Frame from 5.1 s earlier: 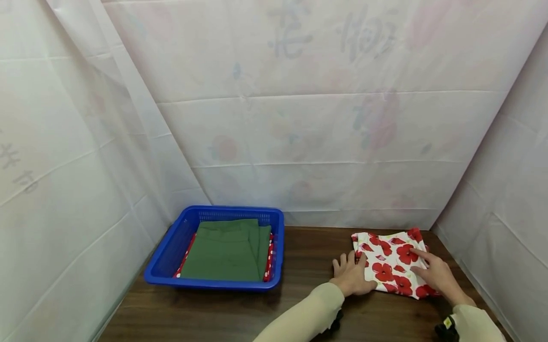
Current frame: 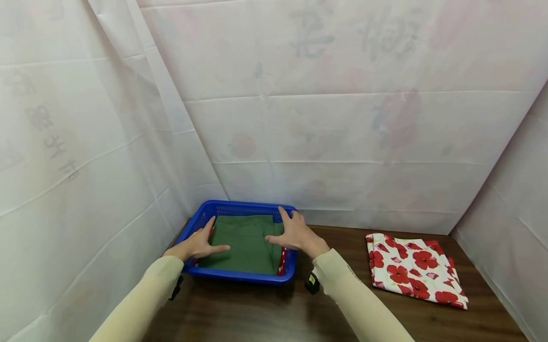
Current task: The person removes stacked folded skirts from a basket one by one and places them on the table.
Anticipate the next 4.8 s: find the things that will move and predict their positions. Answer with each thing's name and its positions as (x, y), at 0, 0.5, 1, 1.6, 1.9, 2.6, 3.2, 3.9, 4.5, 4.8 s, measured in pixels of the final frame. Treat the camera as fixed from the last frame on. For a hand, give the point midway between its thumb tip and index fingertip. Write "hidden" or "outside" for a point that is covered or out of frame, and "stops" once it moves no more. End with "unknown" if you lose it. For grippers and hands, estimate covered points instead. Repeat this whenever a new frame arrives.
left hand: (213, 233) (216, 235) (216, 234) (215, 244) (210, 243) (209, 241) (214, 245) (223, 244) (223, 235) (222, 231)
right hand: (265, 222) (258, 226) (254, 238) (252, 244) (253, 240) (247, 249) (246, 253) (245, 248) (246, 237) (246, 234)

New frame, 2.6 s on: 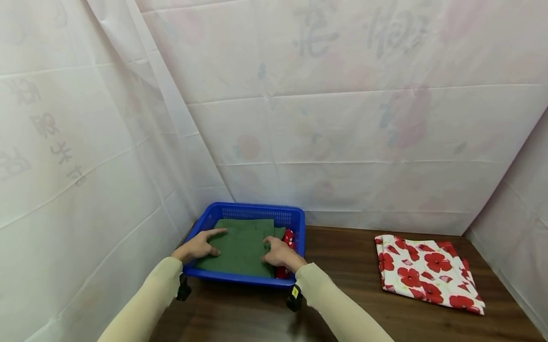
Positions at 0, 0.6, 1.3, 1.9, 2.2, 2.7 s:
folded green skirt: (242, 248) (242, 249) (246, 249) (248, 245) (249, 243) (258, 239)
left hand: (215, 243) (221, 247) (229, 246) (229, 237) (228, 234) (236, 229)
right hand: (254, 252) (252, 255) (251, 250) (252, 240) (252, 237) (263, 230)

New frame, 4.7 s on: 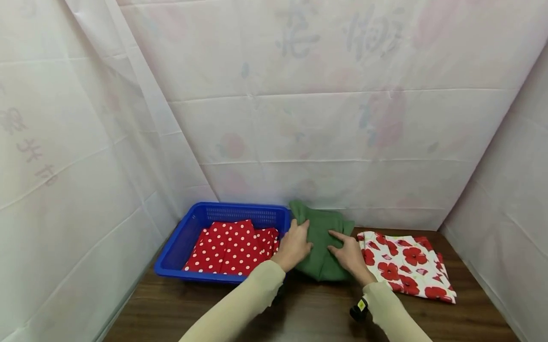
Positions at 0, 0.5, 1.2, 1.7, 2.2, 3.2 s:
folded green skirt: (321, 242) (327, 254) stops
left hand: (305, 232) (309, 241) (304, 248) (300, 249) (308, 243) (301, 211)
right hand: (322, 240) (329, 250) (334, 250) (335, 248) (341, 235) (337, 212)

